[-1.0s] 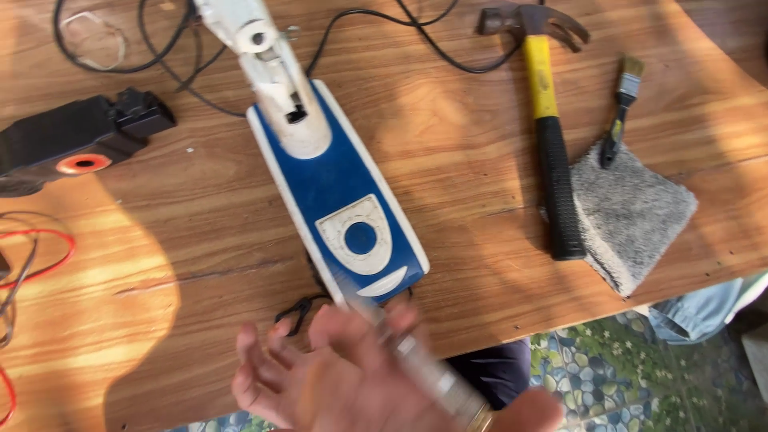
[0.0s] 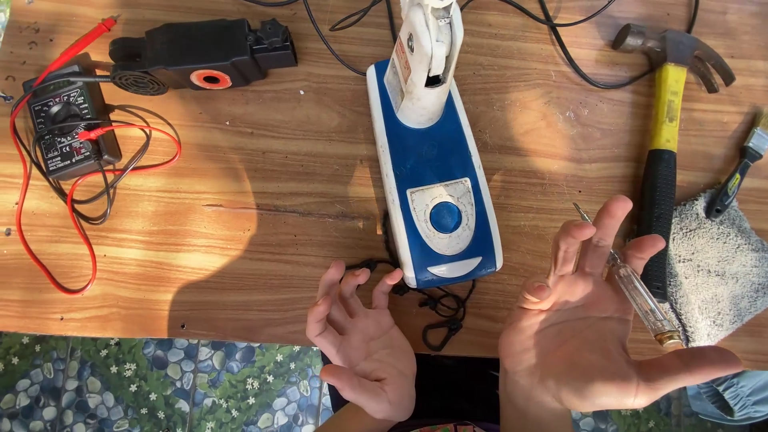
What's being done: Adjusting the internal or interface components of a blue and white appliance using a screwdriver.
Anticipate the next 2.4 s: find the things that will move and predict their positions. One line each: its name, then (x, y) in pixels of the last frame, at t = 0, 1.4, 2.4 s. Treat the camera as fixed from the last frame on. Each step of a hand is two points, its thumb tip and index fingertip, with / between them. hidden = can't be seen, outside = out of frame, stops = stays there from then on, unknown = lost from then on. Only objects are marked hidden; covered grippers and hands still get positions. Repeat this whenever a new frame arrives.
clear-handled screwdriver: (629, 281) (563, 137) (557, 155)
left hand: (322, 372)/(331, 302) (427, 186)/(427, 195) (445, 205)/(442, 216)
right hand: (723, 367)/(652, 242) (633, 206)/(563, 107) (653, 243)/(549, 139)

